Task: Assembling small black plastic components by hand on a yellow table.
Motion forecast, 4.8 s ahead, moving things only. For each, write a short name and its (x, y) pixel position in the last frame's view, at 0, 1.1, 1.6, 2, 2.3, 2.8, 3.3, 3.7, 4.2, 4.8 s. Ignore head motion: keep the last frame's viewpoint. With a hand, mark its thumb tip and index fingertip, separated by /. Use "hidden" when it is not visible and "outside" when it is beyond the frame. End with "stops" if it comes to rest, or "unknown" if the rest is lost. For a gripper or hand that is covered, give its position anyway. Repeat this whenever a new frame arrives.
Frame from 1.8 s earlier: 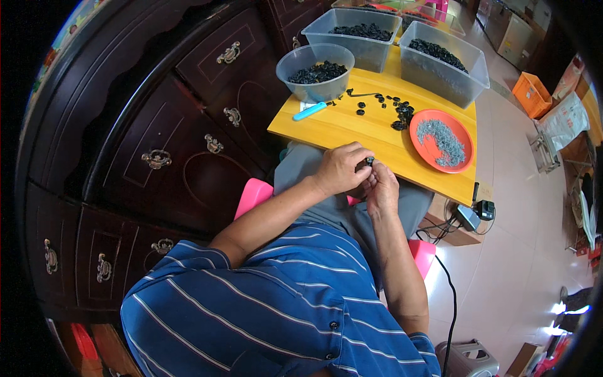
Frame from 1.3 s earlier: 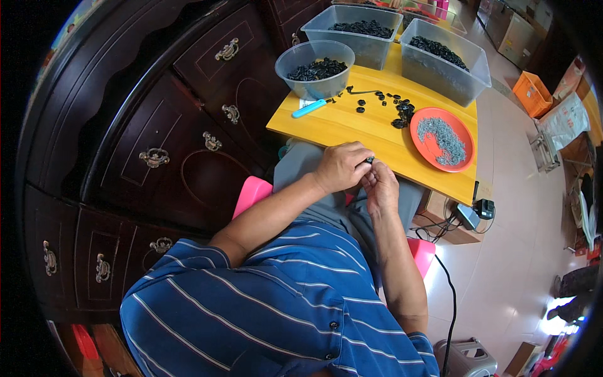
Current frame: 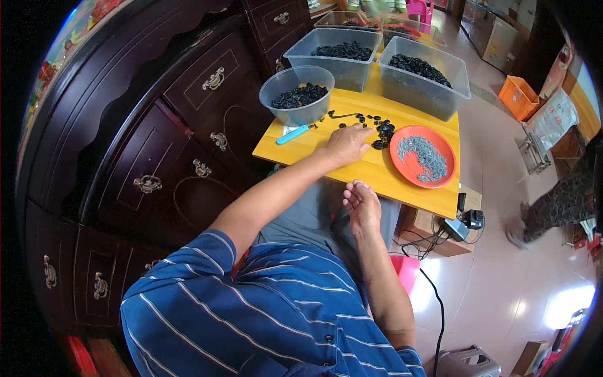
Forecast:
small black plastic insert: hidden hidden (375, 152) (369, 153) (367, 174) hidden hidden hidden hidden (358, 181)
left hand: (367, 146)/(369, 131) (374, 152)/(373, 147) (374, 156)/(374, 153) (367, 156)/(370, 154) (364, 172)/(369, 170) (360, 184)/(366, 181) (396, 160)/(398, 157) (408, 167)/(408, 166) (411, 164)/(412, 162) (352, 169)/(356, 169)

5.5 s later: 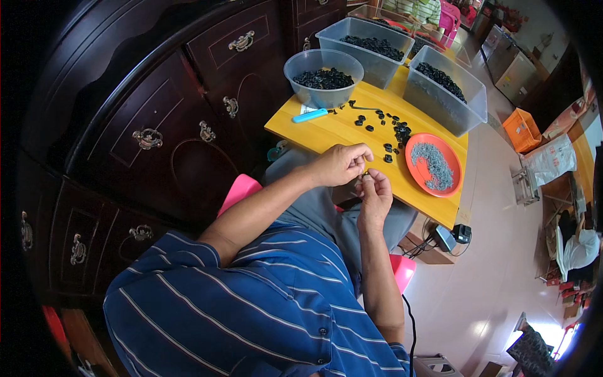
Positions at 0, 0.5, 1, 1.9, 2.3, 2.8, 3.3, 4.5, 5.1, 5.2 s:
small black plastic insert: (366, 174) (364, 175) (371, 174) (382, 174) (387, 174) (385, 174) (381, 173) (377, 172) stops
black oval plastic shell: (387, 158) (387, 158) (387, 158) (382, 161) (379, 162) (376, 171) (376, 165) (375, 170) stops
left hand: (361, 166)/(367, 160) (361, 166)/(368, 160) (368, 168)/(374, 160) (386, 149)/(385, 149) (380, 156)/(382, 158) (373, 172)/(383, 167) (371, 168)/(381, 162) (370, 173)/(381, 168) stops
right hand: (367, 176)/(369, 172) (367, 176)/(368, 172) (372, 176)/(374, 173) (384, 178)/(386, 174) (389, 177)/(391, 174) (388, 177)/(390, 174) (384, 176)/(385, 172) (380, 175)/(380, 171) stops

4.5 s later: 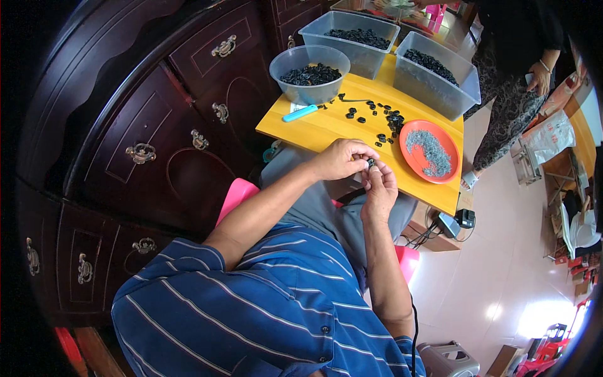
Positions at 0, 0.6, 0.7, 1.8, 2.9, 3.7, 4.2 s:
right hand: (375, 167)/(375, 163) (372, 167)/(372, 162) (372, 167)/(373, 162) (367, 168)/(366, 165) (364, 168)/(360, 166) (372, 169)/(368, 168) (372, 169)/(368, 168)

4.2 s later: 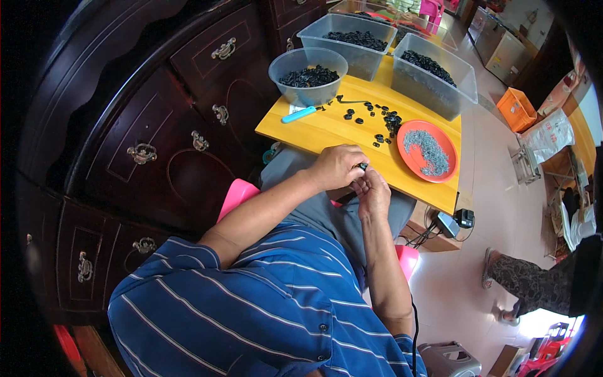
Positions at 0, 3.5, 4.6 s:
small black plastic insert: (363, 167) (359, 121) (359, 121)
black oval plastic shell: (362, 166) (359, 121) (359, 121)
left hand: (362, 171)/(364, 163) (410, 148)/(409, 146) (408, 148)/(408, 145)
right hand: (370, 168)/(366, 168) (539, 349)/(554, 341) (380, 172)/(377, 166)

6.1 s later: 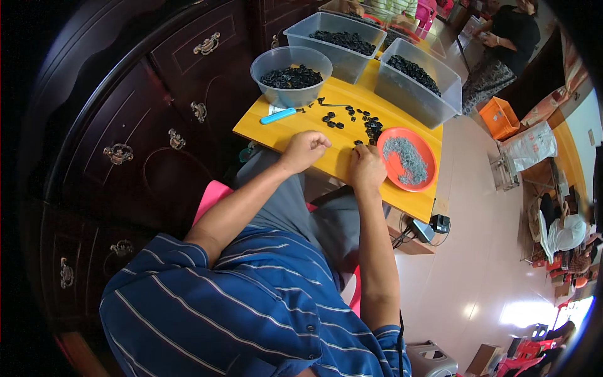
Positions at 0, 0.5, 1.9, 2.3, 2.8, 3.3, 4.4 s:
small black plastic insert: (355, 149) hidden (350, 161) (352, 158) (351, 158) (350, 158) (368, 168)
left hand: (323, 147)/(327, 146) (326, 149)/(329, 148) (339, 159)/(341, 154) (341, 155)/(342, 149) (343, 156)/(346, 149) (344, 156)/(347, 149) (354, 148)/(366, 143)
right hand: (355, 152)/(359, 149) (355, 152)/(357, 153) (353, 164)/(351, 161) (354, 162)/(354, 158) (352, 162)/(352, 156) (351, 162)/(351, 157) (370, 169)/(370, 165)

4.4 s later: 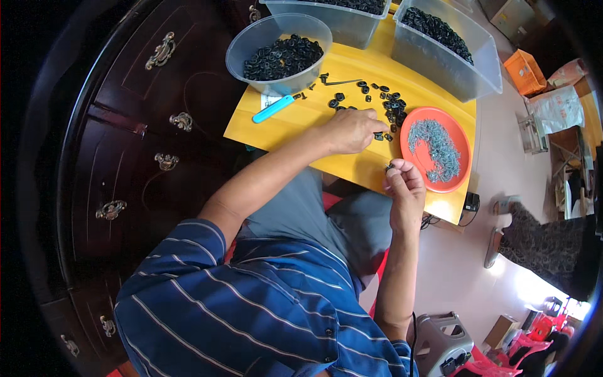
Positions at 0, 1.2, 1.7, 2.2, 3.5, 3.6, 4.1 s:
small black plastic insert: (390, 168) (385, 150) (383, 152) (382, 150) (382, 142) stops
black oval plastic shell: (379, 136) (373, 133) (368, 126) (377, 137) stops
left hand: (372, 136)/(386, 129) (370, 140)/(376, 132) (366, 135)/(372, 130) (373, 137)/(377, 132) (371, 138)/(381, 130) (371, 138)/(381, 130) (371, 142)/(384, 137)
right hand: (392, 170)/(393, 163) (386, 152)/(388, 148) (384, 154)/(387, 149) (384, 153)/(387, 147) (386, 144)/(388, 141) (386, 144)/(388, 141) (381, 144)/(382, 139)

